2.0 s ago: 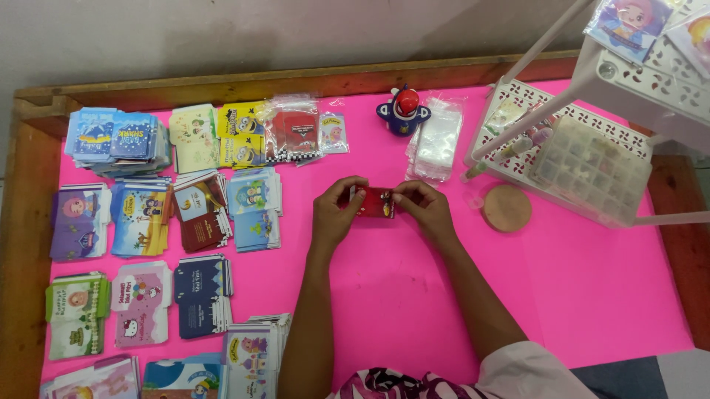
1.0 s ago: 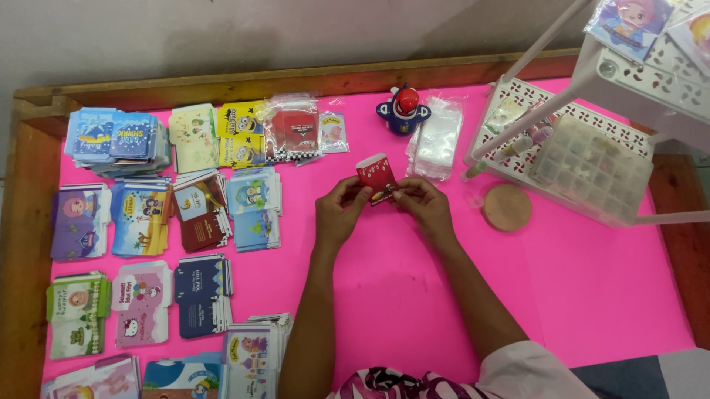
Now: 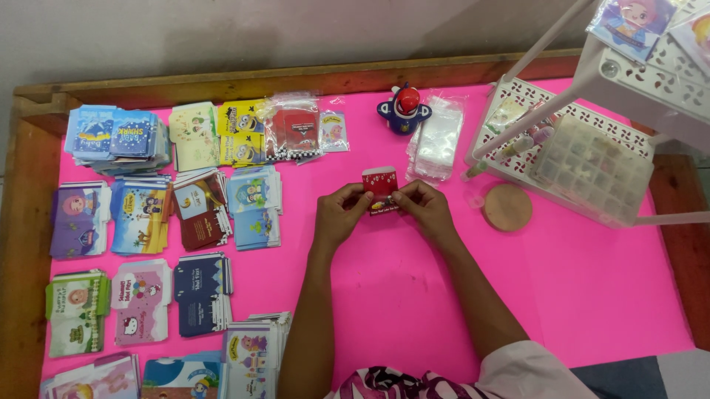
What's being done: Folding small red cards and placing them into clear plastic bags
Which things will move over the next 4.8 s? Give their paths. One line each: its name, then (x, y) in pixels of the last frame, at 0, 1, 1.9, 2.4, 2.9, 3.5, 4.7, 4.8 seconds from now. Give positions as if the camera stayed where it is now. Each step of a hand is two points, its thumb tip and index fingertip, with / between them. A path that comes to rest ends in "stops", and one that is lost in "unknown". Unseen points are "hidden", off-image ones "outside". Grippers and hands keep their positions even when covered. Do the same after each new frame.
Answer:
red Cars-themed card envelope: (382, 192) (389, 204) (378, 223) (377, 222) (365, 211) (369, 183) (366, 209) (368, 209)
left hand: (370, 194)/(371, 189) (375, 199)/(378, 200) (378, 201)/(376, 200) (371, 196)/(372, 198) (355, 186)/(357, 187) (389, 199)/(375, 198) (375, 192)/(367, 181) (378, 195)/(372, 183)
right hand: (394, 195)/(395, 195) (397, 190)/(398, 195) (381, 211)/(378, 208) (383, 207)/(382, 210) (384, 207)/(385, 215) (388, 199)/(388, 197) (384, 207)/(383, 202) (380, 206)/(379, 201)

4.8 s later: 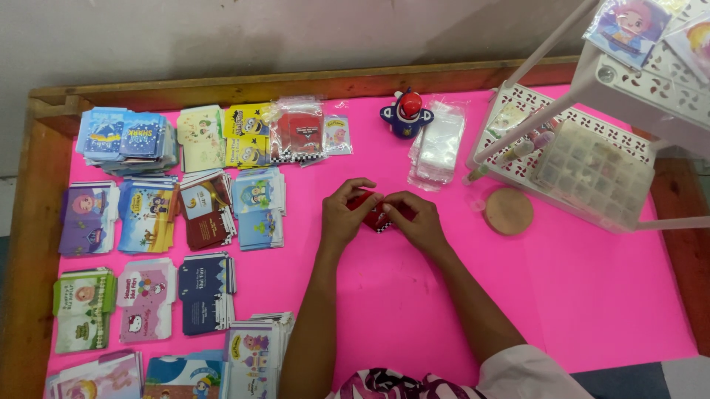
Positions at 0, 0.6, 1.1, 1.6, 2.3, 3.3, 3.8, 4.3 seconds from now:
red Cars-themed card envelope: (371, 211) (369, 210) (364, 205) (384, 190) (390, 179) (364, 184) stops
left hand: (381, 197)/(374, 185) (374, 191)/(365, 177) (374, 189)/(366, 182) (390, 203)/(373, 182) (382, 195)/(373, 187) (365, 184)/(360, 185) stops
right hand: (383, 208)/(381, 203) (387, 213)/(386, 214) (386, 209)/(385, 210) (395, 195)/(393, 197) (394, 197)/(399, 192) (427, 182)/(424, 169) (424, 179)/(424, 178) (427, 177)/(428, 179)

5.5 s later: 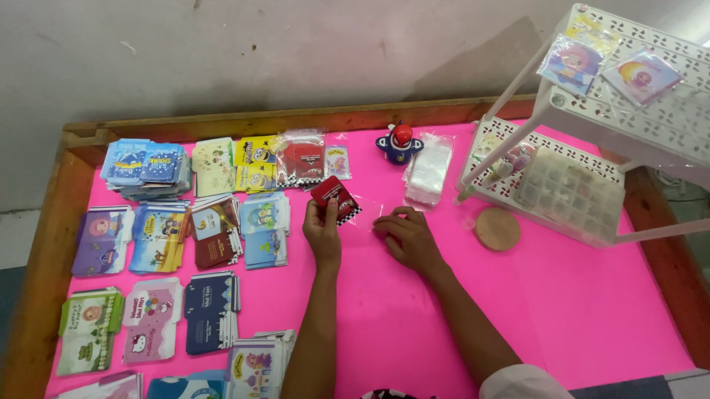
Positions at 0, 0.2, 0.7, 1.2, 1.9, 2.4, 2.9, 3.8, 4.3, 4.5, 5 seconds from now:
red Cars-themed card envelope: (336, 201) (358, 209) (406, 206) (405, 205) (414, 199) (403, 209) (419, 201) (405, 208) (404, 214) (404, 217) (393, 216)
clear plastic bag: (362, 215) (370, 220) (364, 210) (367, 217) (351, 216) (363, 212) (377, 216) (372, 220) (373, 228) stops
left hand: (334, 201)/(335, 202) (359, 208)/(355, 206) (370, 210)/(369, 193) (367, 213)/(369, 201) (357, 204)/(351, 201) (369, 213)/(364, 201) (376, 215)/(366, 202) (377, 221)/(372, 207) (377, 219)/(375, 211) stops
right hand: (387, 232)/(376, 229) (401, 223)/(392, 211) (422, 203)/(424, 196) (418, 205)/(429, 185) (428, 203)/(435, 192) (417, 209)/(422, 200) (435, 204)/(440, 197) (417, 204)/(420, 196) (412, 208)/(413, 199) stops

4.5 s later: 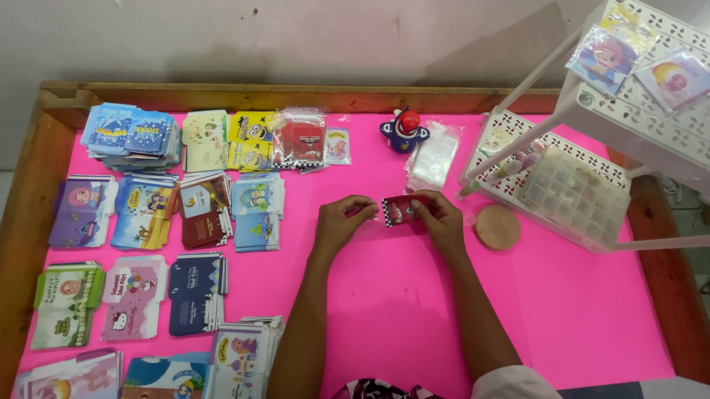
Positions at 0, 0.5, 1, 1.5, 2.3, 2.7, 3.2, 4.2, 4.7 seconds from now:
red Cars-themed card envelope: (404, 209) (393, 207) (376, 216) (371, 213) (374, 221) (374, 226) (373, 228) (381, 216) (382, 204)
clear plastic bag: (372, 221) (372, 219) (370, 221) (368, 218) (372, 223) (374, 225) (374, 224) (380, 212) (382, 200)
left hand: (376, 210)/(375, 204) (375, 207)/(373, 202) (377, 209)/(375, 203) (375, 202)/(370, 196) (375, 204)/(373, 199) (378, 206)/(375, 203) (378, 206)/(375, 204) (367, 197)/(363, 192) (377, 203)/(371, 205)
right hand: (413, 203)/(414, 193) (410, 201)/(412, 191) (395, 210)/(398, 203) (383, 218)/(390, 201) (387, 218)/(389, 204) (389, 219)/(388, 207) (383, 221)/(384, 211) (389, 211)/(394, 199) (393, 208)/(396, 198)

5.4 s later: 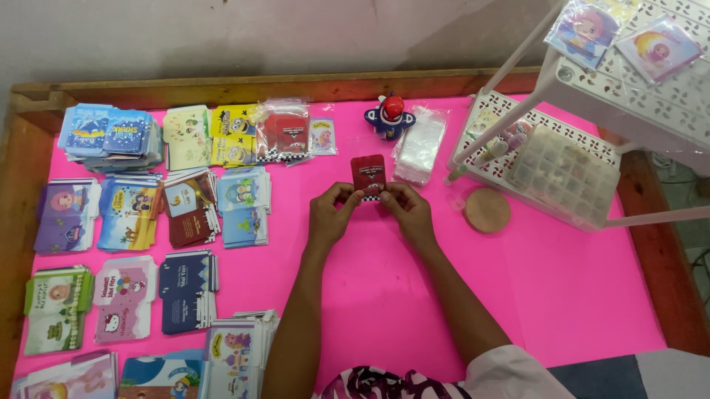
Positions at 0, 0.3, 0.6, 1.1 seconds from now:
right hand: (382, 196)/(383, 188) (374, 200)/(377, 193) (376, 201)/(379, 194) (384, 204)/(375, 200)

